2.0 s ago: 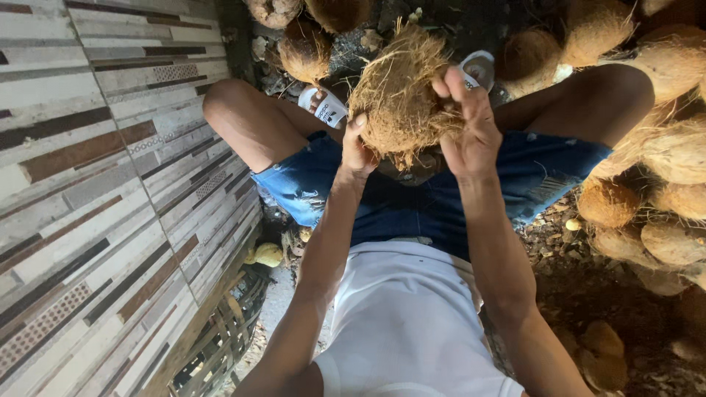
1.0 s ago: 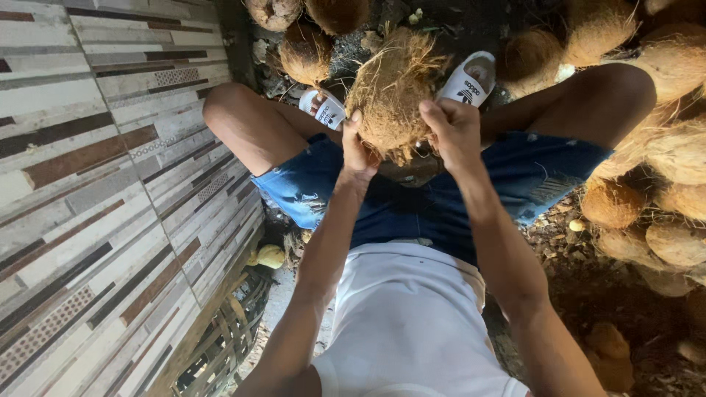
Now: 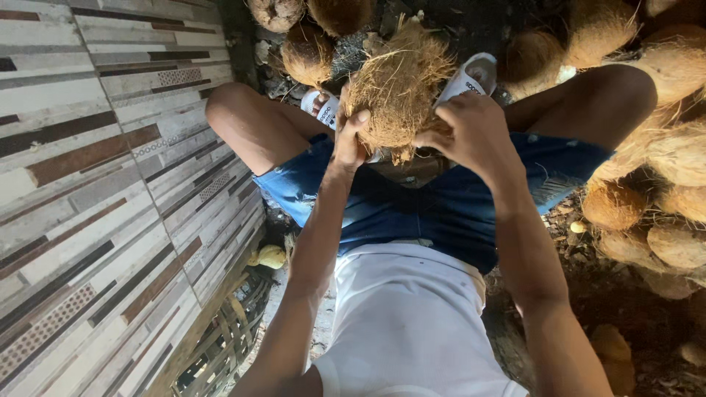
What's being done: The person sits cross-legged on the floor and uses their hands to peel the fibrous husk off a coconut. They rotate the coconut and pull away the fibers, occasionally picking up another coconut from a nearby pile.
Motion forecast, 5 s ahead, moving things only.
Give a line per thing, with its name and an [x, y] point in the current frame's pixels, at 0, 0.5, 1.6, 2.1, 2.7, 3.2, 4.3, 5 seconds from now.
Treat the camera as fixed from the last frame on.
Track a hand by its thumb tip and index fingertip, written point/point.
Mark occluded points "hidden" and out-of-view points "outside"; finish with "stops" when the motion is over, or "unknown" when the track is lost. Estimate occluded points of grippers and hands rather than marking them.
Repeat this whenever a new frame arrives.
brown fibrous coconut: [397, 94] [383, 98] [372, 91] [378, 89] [372, 85] [387, 99] [398, 117] [393, 112]
left hand: [367, 111]/[351, 82] [347, 107]/[364, 98] [342, 110]/[359, 103] [349, 99]/[364, 91] [337, 97]/[351, 87] [351, 110]/[361, 93] [358, 127]/[373, 108] [347, 121]/[378, 108]
right hand: [413, 139]/[437, 124] [419, 131]/[426, 148] [389, 128]/[414, 138] [395, 134]/[429, 155] [420, 112]/[418, 82] [414, 95]/[434, 87] [414, 109]/[443, 137] [445, 80]/[456, 103]

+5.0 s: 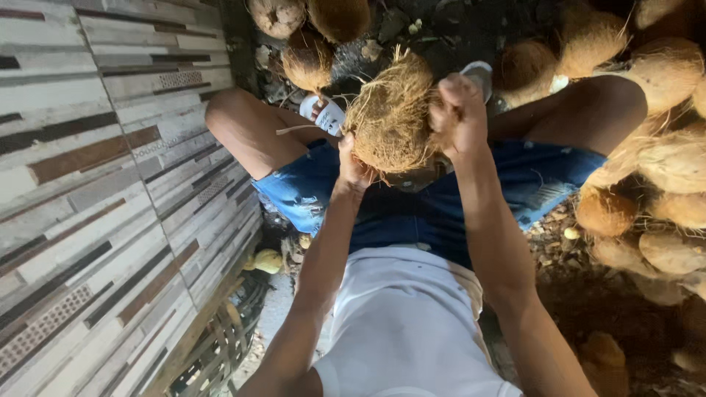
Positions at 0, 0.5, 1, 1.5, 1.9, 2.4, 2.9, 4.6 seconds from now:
brown fibrous coconut: [393, 117] [391, 110] [387, 111] [393, 117] [380, 109] [382, 107] [378, 106] [393, 114]
left hand: [347, 125]/[377, 113] [367, 130]/[353, 94] [362, 126]/[346, 100] [357, 129]/[372, 112] [340, 133]/[353, 108] [346, 130]/[353, 108] [345, 130]/[352, 105] [369, 121]/[368, 114]
right hand: [444, 87]/[454, 110] [433, 92]/[432, 109] [413, 86]/[423, 122] [428, 109]/[429, 139] [473, 76]/[475, 75] [425, 83]/[428, 105] [433, 72]/[442, 83] outside

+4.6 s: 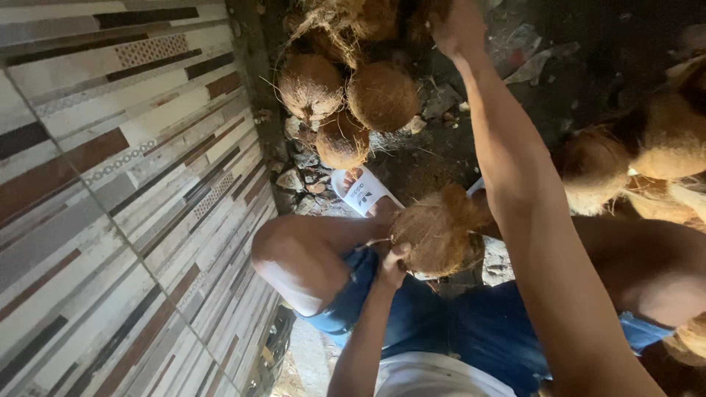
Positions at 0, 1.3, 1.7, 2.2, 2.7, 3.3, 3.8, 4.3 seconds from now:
brown fibrous coconut: [435, 234] [453, 278] [452, 285] [448, 292] [443, 278] [446, 301] [447, 288] [444, 293]
left hand: [408, 249]/[406, 221] [413, 264]/[424, 240] [416, 280]/[425, 250] [417, 275]/[402, 234] [417, 275]/[401, 233] [432, 320]/[411, 259] [439, 319]/[397, 246] [441, 314]/[410, 252]
right hand: [425, 4]/outside [503, 303]/[497, 322] [505, 305]/[496, 314] [477, 357]/[483, 341] [463, 307]/[478, 310] [453, 328]/[478, 312] [504, 323]/[508, 318] [452, 320]/[472, 306]

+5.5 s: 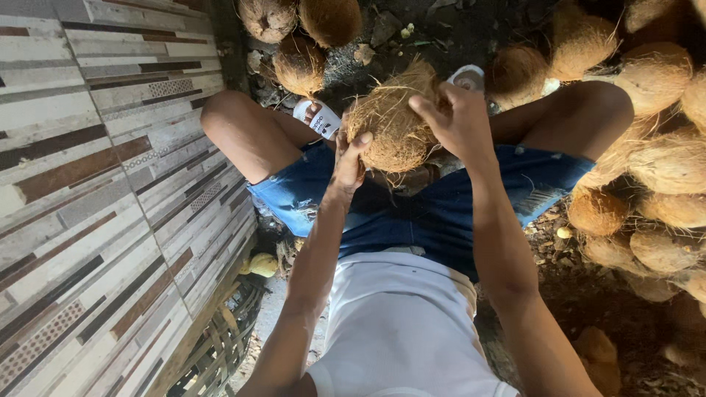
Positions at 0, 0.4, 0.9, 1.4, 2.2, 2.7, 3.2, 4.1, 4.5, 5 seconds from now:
left hand: [370, 129]/[348, 108] [363, 136]/[381, 121] [373, 141]/[364, 96] [371, 134]/[366, 108] [361, 131]/[359, 107] [362, 120]/[373, 104] [352, 128]/[369, 110] [343, 117]/[389, 111] [334, 133]/[361, 93] [364, 135]/[356, 108]
right hand: [413, 105]/[435, 121] [430, 89]/[440, 123] [443, 90]/[450, 123] [444, 96]/[440, 133] [417, 95]/[428, 134] [434, 106]/[435, 131] [445, 86]/[439, 97] [441, 84]/[440, 87] [433, 85]/[438, 90] [444, 100]/[448, 88]

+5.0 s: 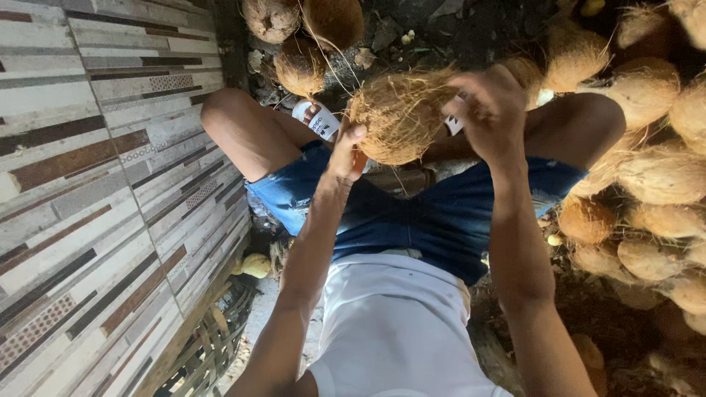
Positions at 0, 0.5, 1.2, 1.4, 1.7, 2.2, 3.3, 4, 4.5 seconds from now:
brown fibrous coconut: [397, 118] [397, 121] [401, 123] [394, 118] [390, 116] [402, 115] [401, 113] [410, 130] [410, 130]
left hand: [365, 134]/[357, 108] [370, 139]/[358, 108] [371, 149]/[358, 104] [353, 140]/[373, 107] [342, 131]/[366, 113] [356, 126]/[395, 128] [379, 142]/[376, 116] [369, 159]/[370, 92] [397, 160]/[372, 120]
right hand: [448, 100]/[451, 89] [412, 110]/[428, 110] [490, 72]/[472, 74] [461, 76]/[459, 92] [441, 97]/[453, 121] [440, 90]/[450, 125] [443, 85]/[451, 123] [451, 96]/[461, 142] [435, 93]/[455, 125]

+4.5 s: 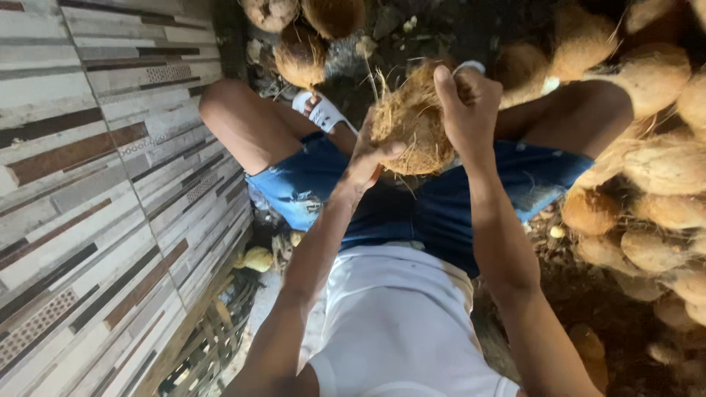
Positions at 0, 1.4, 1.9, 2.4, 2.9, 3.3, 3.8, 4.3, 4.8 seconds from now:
brown fibrous coconut: [414, 121] [396, 130] [393, 119] [397, 133] [404, 132] [393, 123] [390, 119] [396, 115] [403, 104]
left hand: [399, 152]/[374, 112] [376, 143]/[379, 120] [384, 148]/[348, 118] [408, 163]/[365, 101] [405, 158]/[368, 102] [400, 153]/[358, 96] [385, 150]/[364, 94] [386, 143]/[357, 89] [415, 136]/[373, 83]
right hand: [439, 83]/[460, 117] [456, 87]/[456, 124] [459, 102]/[447, 90] [412, 100]/[428, 106] [437, 94]/[438, 115] [458, 83]/[446, 111] [413, 84]/[426, 97] [424, 82]/[430, 109] [436, 87]/[441, 104]

